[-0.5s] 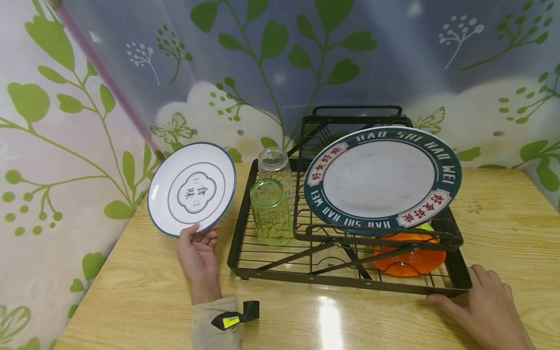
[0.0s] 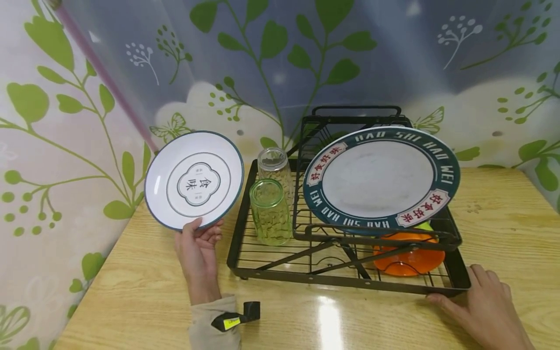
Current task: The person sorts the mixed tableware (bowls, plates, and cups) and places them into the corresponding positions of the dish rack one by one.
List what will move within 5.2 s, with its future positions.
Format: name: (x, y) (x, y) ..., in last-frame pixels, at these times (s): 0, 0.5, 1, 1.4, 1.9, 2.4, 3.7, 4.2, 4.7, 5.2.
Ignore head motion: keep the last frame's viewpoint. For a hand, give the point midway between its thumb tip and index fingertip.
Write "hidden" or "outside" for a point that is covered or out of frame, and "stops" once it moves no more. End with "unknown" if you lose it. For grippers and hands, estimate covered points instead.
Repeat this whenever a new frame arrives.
white plate with thin blue rim and central Chinese characters: (195, 182) (180, 168) (183, 162) (191, 152) (205, 145) (220, 136) (283, 138) (325, 154) (368, 178) (388, 196)
left hand: (203, 216) (199, 206) (201, 200) (209, 197) (220, 194) (233, 194) (267, 200) (283, 203) (299, 207) (308, 207)

